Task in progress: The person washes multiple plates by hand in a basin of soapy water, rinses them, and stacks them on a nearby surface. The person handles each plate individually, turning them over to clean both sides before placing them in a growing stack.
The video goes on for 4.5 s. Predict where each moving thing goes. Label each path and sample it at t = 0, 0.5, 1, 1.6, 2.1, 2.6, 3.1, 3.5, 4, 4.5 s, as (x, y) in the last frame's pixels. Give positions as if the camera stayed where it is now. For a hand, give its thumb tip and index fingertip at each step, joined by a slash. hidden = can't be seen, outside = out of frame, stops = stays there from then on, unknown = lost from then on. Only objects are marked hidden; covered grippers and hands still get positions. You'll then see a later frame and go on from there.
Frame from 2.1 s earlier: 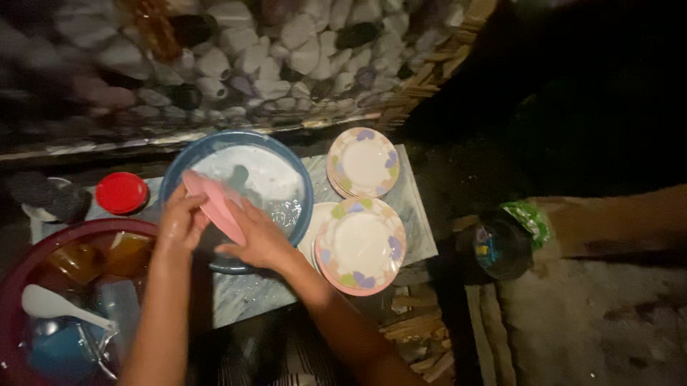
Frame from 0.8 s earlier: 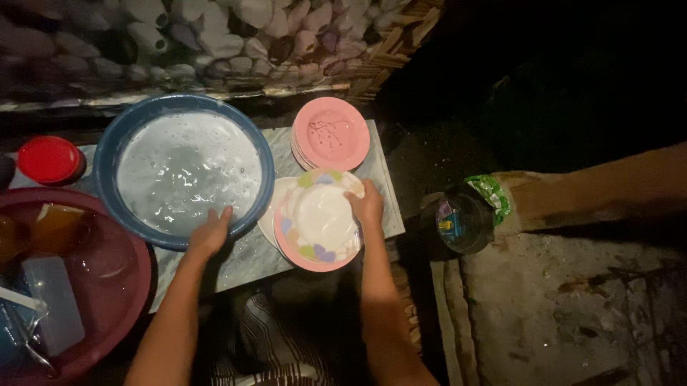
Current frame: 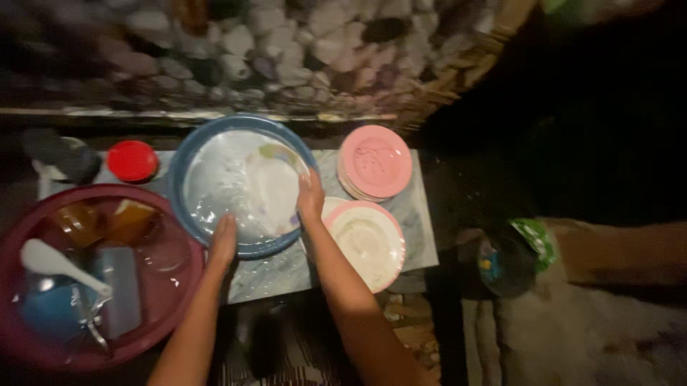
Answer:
white plate with floral rim: (277, 190) (232, 209) (218, 198) (230, 213) (228, 189) (208, 201) (228, 191) (230, 198) (202, 192) (240, 176)
left hand: (229, 217)/(230, 216) (191, 201)/(200, 201) (181, 183)/(190, 186) (208, 183)/(213, 193) (178, 186)/(193, 183) (199, 196)/(197, 174) (208, 187)/(213, 181) (211, 196)/(212, 191) (193, 195)/(190, 173) (221, 166)/(223, 150)
right hand: (305, 176)/(310, 168) (269, 191)/(268, 185) (211, 230)/(209, 215) (240, 198)/(229, 192) (285, 181)/(280, 177) (243, 177)/(231, 177) (247, 124)/(248, 143) (258, 129)/(256, 153) (251, 181)/(233, 186) (270, 198)/(265, 171)

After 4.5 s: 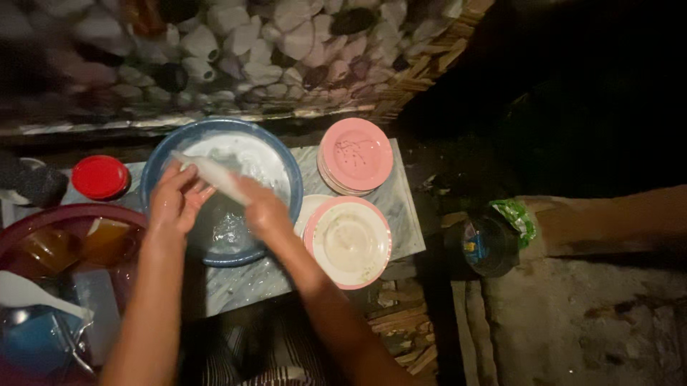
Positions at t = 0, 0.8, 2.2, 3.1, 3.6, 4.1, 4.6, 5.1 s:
white plate with floral rim: (213, 178) (357, 155) stops
small cream plate: (351, 242) (351, 242) (320, 191) (196, 208) (170, 199) (198, 213) (207, 200) (199, 204)
left hand: (190, 169)/(191, 152) (218, 178)/(230, 169) (187, 193)/(202, 186) (159, 196)/(174, 195) (131, 182)/(146, 183) (169, 188)/(187, 188) (167, 202)/(174, 195) (188, 207)/(194, 196)
right hand: (246, 198)/(238, 171) (367, 183)/(368, 190) (340, 174)/(347, 164) (223, 187)/(214, 181) (204, 228)/(199, 212) (205, 199)/(193, 193) (261, 190)/(258, 186) (193, 184)/(184, 188)

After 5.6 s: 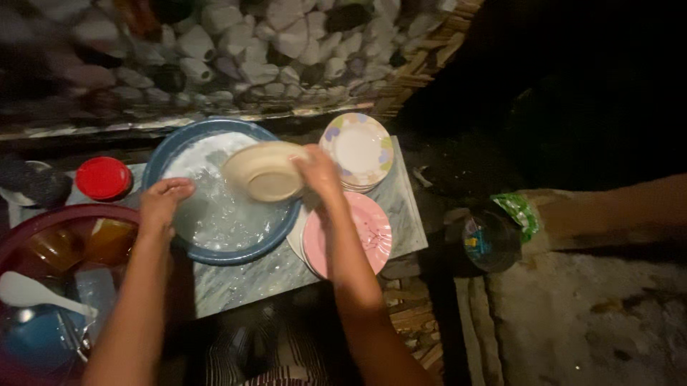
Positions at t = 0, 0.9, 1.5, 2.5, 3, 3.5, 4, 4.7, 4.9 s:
small cream plate: (268, 172) (357, 143) stops
pink plate with twig pattern: (354, 236) (344, 235) (333, 199) (202, 200) (181, 199) (195, 208) (204, 194) (202, 190) (209, 182)
left hand: (194, 189)/(190, 182) (216, 196)/(220, 193) (200, 203)/(204, 199) (166, 199)/(174, 201) (136, 186)/(147, 196) (171, 188)/(186, 194) (150, 196)/(165, 189) (191, 187)/(191, 179) (179, 180)/(177, 174)
right hand: (295, 158)/(305, 149) (359, 208)/(366, 191) (363, 178)/(363, 172) (222, 189)/(221, 184) (219, 219)/(214, 217) (193, 204)/(184, 201) (264, 180)/(258, 180) (180, 159)/(181, 163) (239, 140)/(237, 150)

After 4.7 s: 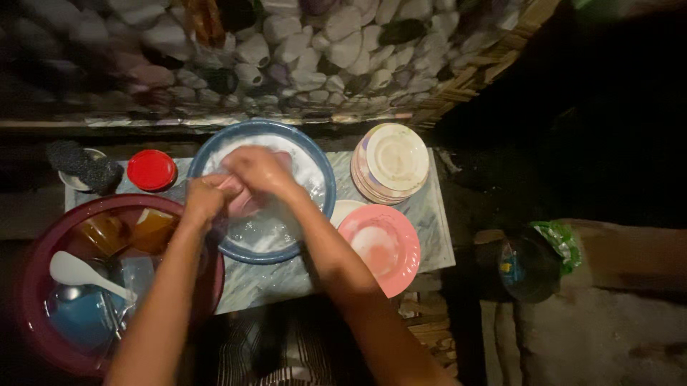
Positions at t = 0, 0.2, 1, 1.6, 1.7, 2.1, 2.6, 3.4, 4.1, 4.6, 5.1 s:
pink plate with twig pattern: (245, 191) (252, 183) (233, 192) (227, 184) (224, 185) (224, 195) (380, 165) (396, 156) stops
deep coral pink plate: (379, 249) (379, 249) (379, 249) (379, 249) (379, 249) (379, 249) (379, 249) (387, 255) (325, 178) (246, 207) (244, 203)
left hand: (235, 186)/(236, 179) (225, 179)/(223, 173) (230, 195)/(232, 181) (218, 205)/(218, 186) (217, 208)/(218, 189) (228, 197)/(208, 161) (265, 178)/(262, 164) (272, 189)/(279, 182) (228, 200)/(234, 195) (208, 216)/(211, 210) (213, 189)/(220, 198)
right hand: (230, 160)/(229, 164) (285, 145)/(281, 153) (260, 181)/(246, 177) (267, 163)/(266, 157) (288, 183)/(289, 180) (245, 218)/(239, 191) (397, 185)/(405, 181) (392, 230)/(395, 207) (349, 172)/(351, 162) (284, 198)/(287, 191) (233, 199)/(234, 193)

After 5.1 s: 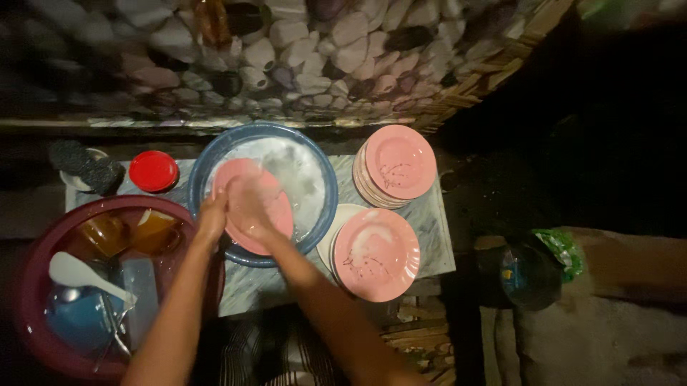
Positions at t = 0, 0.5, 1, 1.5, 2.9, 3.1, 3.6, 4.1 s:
deep coral pink plate: (251, 206) (225, 208) (251, 190) (235, 198) (242, 185) (267, 195) (383, 171) (398, 157)
left hand: (218, 191)/(225, 199) (192, 188)/(202, 198) (219, 184)/(227, 183) (205, 194)/(214, 187) (241, 198)/(244, 197) (264, 200)/(260, 198) (278, 200)/(276, 195) (280, 210)/(280, 197)
right hand: (239, 202)/(240, 195) (291, 200)/(285, 196) (261, 191)/(253, 186) (311, 196)/(309, 193) (238, 197)/(230, 182) (275, 196)/(280, 174) (418, 185)/(426, 184) (401, 217)/(408, 205)

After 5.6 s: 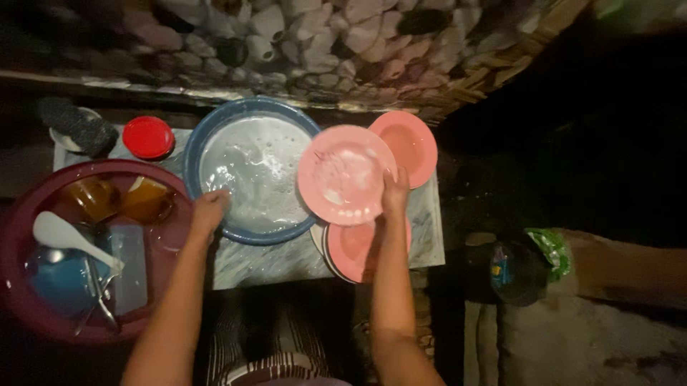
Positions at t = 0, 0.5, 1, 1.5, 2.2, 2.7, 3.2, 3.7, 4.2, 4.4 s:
pink plate with twig pattern: (347, 175) (269, 179) (250, 187) (230, 183) (268, 172) (235, 179) (250, 176) (231, 177) (258, 159) (354, 151)
left hand: (226, 198)/(229, 195) (222, 188)/(207, 183) (217, 175)/(226, 176) (197, 159)/(203, 174) (211, 163)/(219, 163) (214, 179)/(220, 169) (238, 185)/(245, 168) (216, 180)/(219, 163) (223, 148)/(230, 141) (231, 151)/(240, 147)
right hand: (385, 171)/(389, 164) (308, 166)/(312, 160) (252, 174)/(248, 161) (282, 196)/(281, 193) (291, 170)/(287, 158) (290, 178)/(291, 174) (261, 156)/(256, 145) (267, 183)/(262, 172) (291, 181)/(284, 157) (367, 176)/(371, 164)

